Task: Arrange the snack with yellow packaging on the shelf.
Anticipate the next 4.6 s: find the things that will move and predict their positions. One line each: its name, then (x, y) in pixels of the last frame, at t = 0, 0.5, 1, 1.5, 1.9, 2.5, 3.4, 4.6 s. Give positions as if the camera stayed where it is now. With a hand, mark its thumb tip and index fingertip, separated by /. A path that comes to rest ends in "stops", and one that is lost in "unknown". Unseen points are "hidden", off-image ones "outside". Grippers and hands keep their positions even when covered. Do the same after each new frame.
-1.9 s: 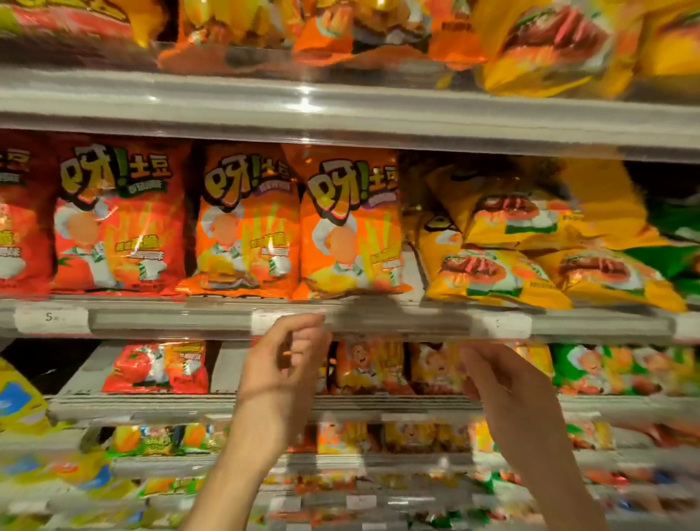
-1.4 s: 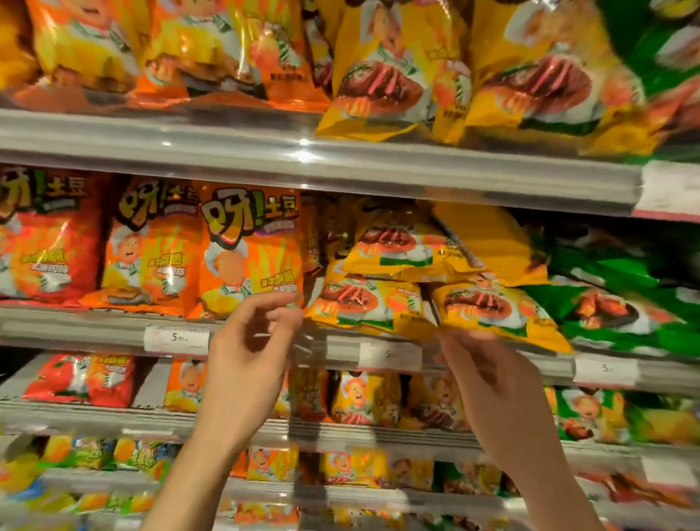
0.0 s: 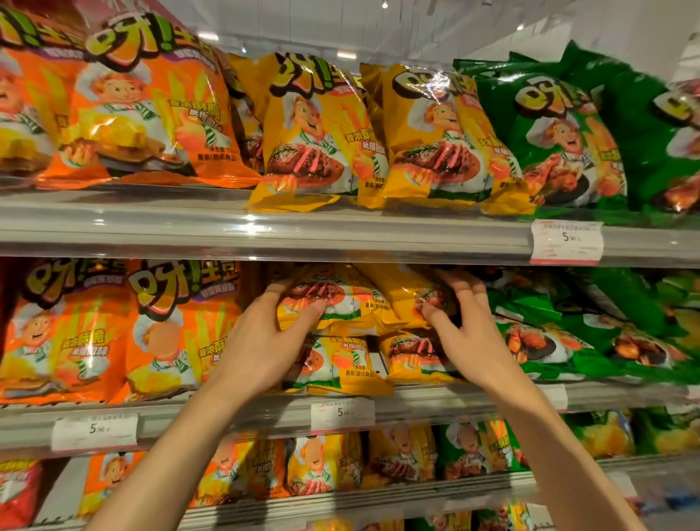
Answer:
yellow snack bag: (334, 300) (326, 299) (325, 300) (320, 300) (308, 318) (312, 348) (167, 360) (160, 358)
yellow snack bag: (334, 365) (334, 365) (334, 365) (334, 365) (334, 365) (324, 358) (309, 347) (309, 314)
yellow snack bag: (410, 293) (412, 295) (414, 295) (421, 295) (431, 295) stops
left hand: (319, 299)/(294, 276) (307, 298)/(285, 276) (308, 301)/(286, 278) (297, 305)/(277, 278) (277, 335)/(267, 294) (289, 288)/(269, 280) (124, 316)/(117, 277) (112, 325)/(103, 285)
right hand: (423, 303)/(436, 273) (409, 293)/(441, 279) (413, 302)/(452, 282) (417, 299)/(451, 287) (371, 291)/(374, 315) (345, 328)/(365, 310) (331, 317)/(365, 319) (279, 324)/(345, 303)

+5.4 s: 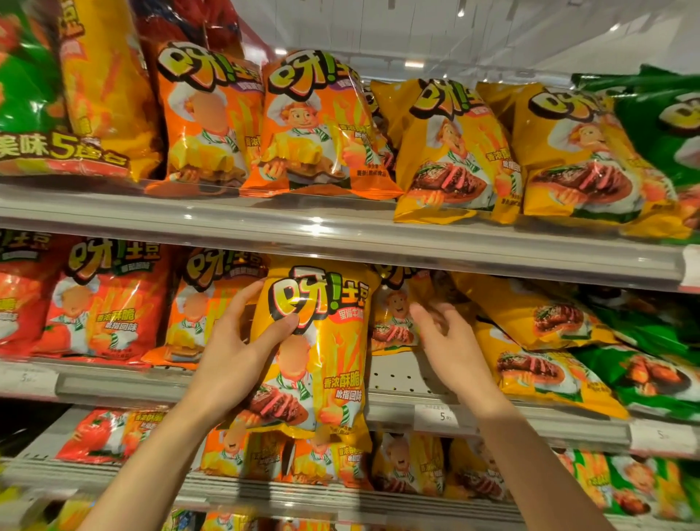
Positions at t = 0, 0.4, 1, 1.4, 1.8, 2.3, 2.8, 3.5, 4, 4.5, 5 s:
yellow snack bag: (312, 350) (384, 343) (408, 329) stops
yellow snack bag: (536, 311) (536, 311) (536, 311) (536, 311) (536, 311) (536, 311) (536, 311) (535, 319) (535, 337) (532, 338) (525, 349)
left hand: (298, 319)/(273, 282) (355, 317)/(330, 279) (330, 346)/(316, 311) (331, 350)/(320, 309) (311, 391)/(312, 365) (396, 425)/(398, 407) (552, 354)/(526, 338) (548, 330)/(518, 299) (540, 361)/(529, 319) (467, 304)/(461, 299) (535, 321)/(483, 292)
right hand: (411, 303)/(428, 292) (409, 310)/(431, 298) (386, 337)/(433, 299) (391, 334)/(431, 299) (438, 411)/(448, 390) (572, 455)/(563, 453) (670, 391)/(649, 390) (655, 335)/(622, 329) (587, 305)/(583, 303) (587, 314)/(587, 302) (608, 320)/(584, 298)

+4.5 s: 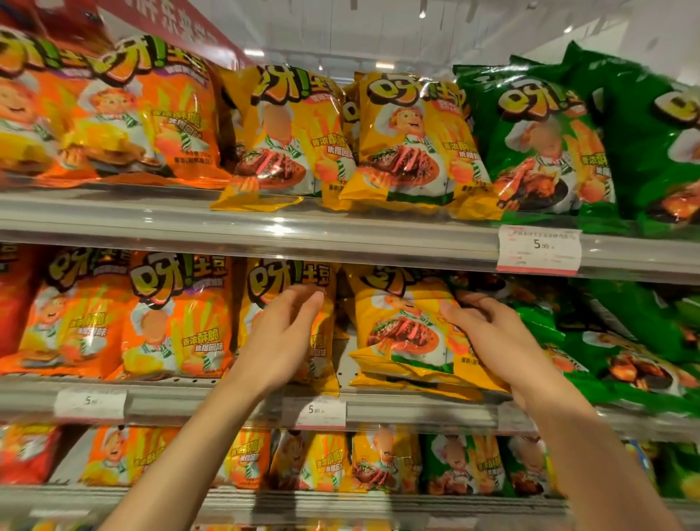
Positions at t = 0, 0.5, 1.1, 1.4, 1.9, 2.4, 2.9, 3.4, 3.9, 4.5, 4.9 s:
yellow snack bag: (413, 326) (392, 337) (320, 352) (289, 349) (281, 346) (282, 346) (305, 347) (381, 323) stops
yellow snack bag: (410, 383) (410, 383) (410, 383) (396, 342) (389, 319) (384, 311) (383, 312) hidden hidden hidden hidden
left hand: (318, 294)/(323, 289) (376, 307)/(345, 281) (304, 329)/(283, 282) (264, 328)/(251, 279) (249, 326)/(240, 279) (259, 329)/(240, 279) (280, 334)/(262, 282) (306, 318)/(288, 289) (306, 341)/(289, 301) (276, 356)/(271, 321) (295, 424)/(300, 405)
right hand: (441, 299)/(456, 289) (441, 303)/(440, 284) (428, 307)/(439, 292) (362, 321)/(416, 306) (365, 314)/(414, 302) (371, 311)/(415, 310) (389, 297)/(403, 292) (397, 293)/(416, 284) (354, 340)/(393, 308) (380, 362)/(405, 325) (442, 446)/(433, 442)

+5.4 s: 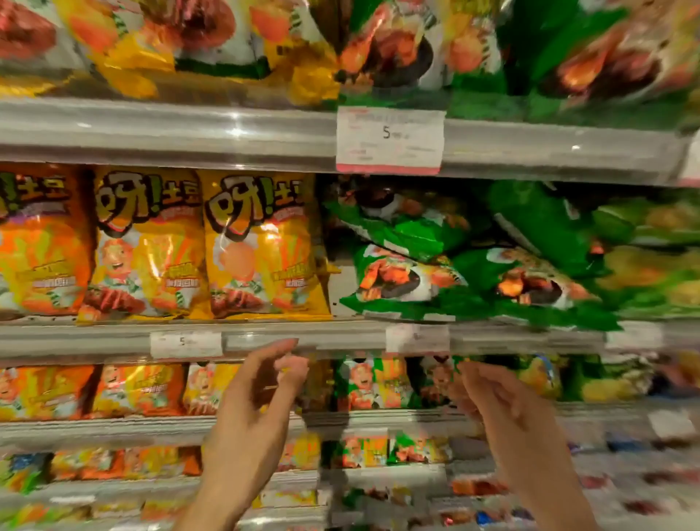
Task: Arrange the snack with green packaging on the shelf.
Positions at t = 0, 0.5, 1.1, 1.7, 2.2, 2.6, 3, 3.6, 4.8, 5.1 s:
green snack bag: (399, 217) (399, 217) (400, 225) (405, 241) (391, 265) (394, 265) (388, 263) (382, 260) (387, 262) (389, 275)
green snack bag: (541, 224) (541, 224) (541, 224) (541, 224) (541, 224) (516, 221) (501, 220) (518, 228) (529, 227) (550, 230)
left hand: (301, 365)/(299, 346) (326, 302)/(327, 282) (359, 207)/(352, 189) (361, 217)/(367, 215) (393, 230)/(351, 207) (401, 230)/(335, 199) (392, 223)/(335, 199) (371, 224)/(329, 206) (385, 227)/(340, 199) (385, 248)/(354, 204)
right hand: (469, 376)/(457, 372) (528, 323)/(516, 318) (442, 212)/(461, 199) (448, 224)/(470, 196) (489, 246)/(470, 210) (530, 255)/(570, 213) (535, 252)/(564, 222) (533, 268)/(552, 225) (563, 257)/(594, 232) (478, 248)/(473, 235)

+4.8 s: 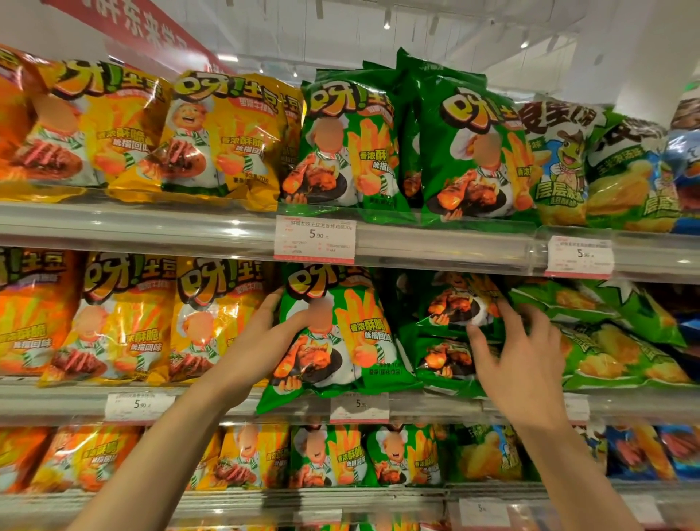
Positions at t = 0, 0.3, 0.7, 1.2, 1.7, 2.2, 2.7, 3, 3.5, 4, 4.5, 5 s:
green snack bag: (331, 332) (328, 344) (308, 364) (209, 352) (202, 347) (210, 347) (214, 348) (258, 350) (332, 324) stops
green snack bag: hidden hidden hidden (336, 346) (329, 330) (341, 320) (336, 308) (333, 310) hidden hidden hidden hidden
green snack bag: (457, 304) (471, 307) stops
left hand: (319, 303)/(292, 278) (315, 320)/(298, 282) (293, 331)/(277, 283) (191, 328)/(172, 278) (183, 323)/(159, 275) (192, 327)/(172, 281) (197, 328)/(179, 280) (245, 330)/(220, 285) (326, 303)/(301, 275) (327, 314)/(297, 282) (287, 362)/(281, 328) (351, 393)/(353, 387)
right hand: (477, 331)/(504, 310) (391, 322)/(398, 310) (339, 336)/(362, 308) (309, 317)/(371, 302) (310, 334)/(361, 291) (324, 319)/(380, 317) (326, 309)/(352, 308) (336, 325)/(338, 319) (360, 305)/(365, 300) (351, 311)/(357, 318) (367, 377)/(368, 357) (469, 417)/(456, 417)

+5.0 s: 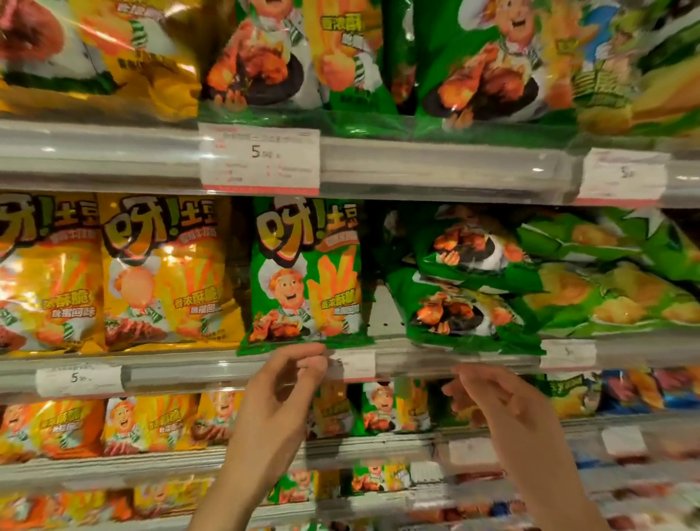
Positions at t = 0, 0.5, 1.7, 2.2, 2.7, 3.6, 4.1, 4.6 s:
green snack bag: (468, 246) (468, 246) (449, 315) (350, 315) (319, 311) (348, 312) (420, 269) (426, 270)
green snack bag: (459, 313) (459, 313) hidden (445, 290) (439, 265) (435, 256) hidden hidden
left hand: (327, 357)/(329, 349) (455, 257)/(416, 238) (470, 253)/(404, 226) (342, 274)/(305, 228) (308, 271)/(260, 218) (341, 280)/(284, 230) (360, 263)/(344, 235) (336, 293)/(304, 241)
right hand: (465, 374)/(451, 375) (583, 300)/(572, 311) (530, 276)/(500, 241) (418, 272)/(455, 255) (430, 252)/(469, 216) (453, 249)/(454, 238) (450, 217)/(444, 215) (399, 284)/(468, 232)

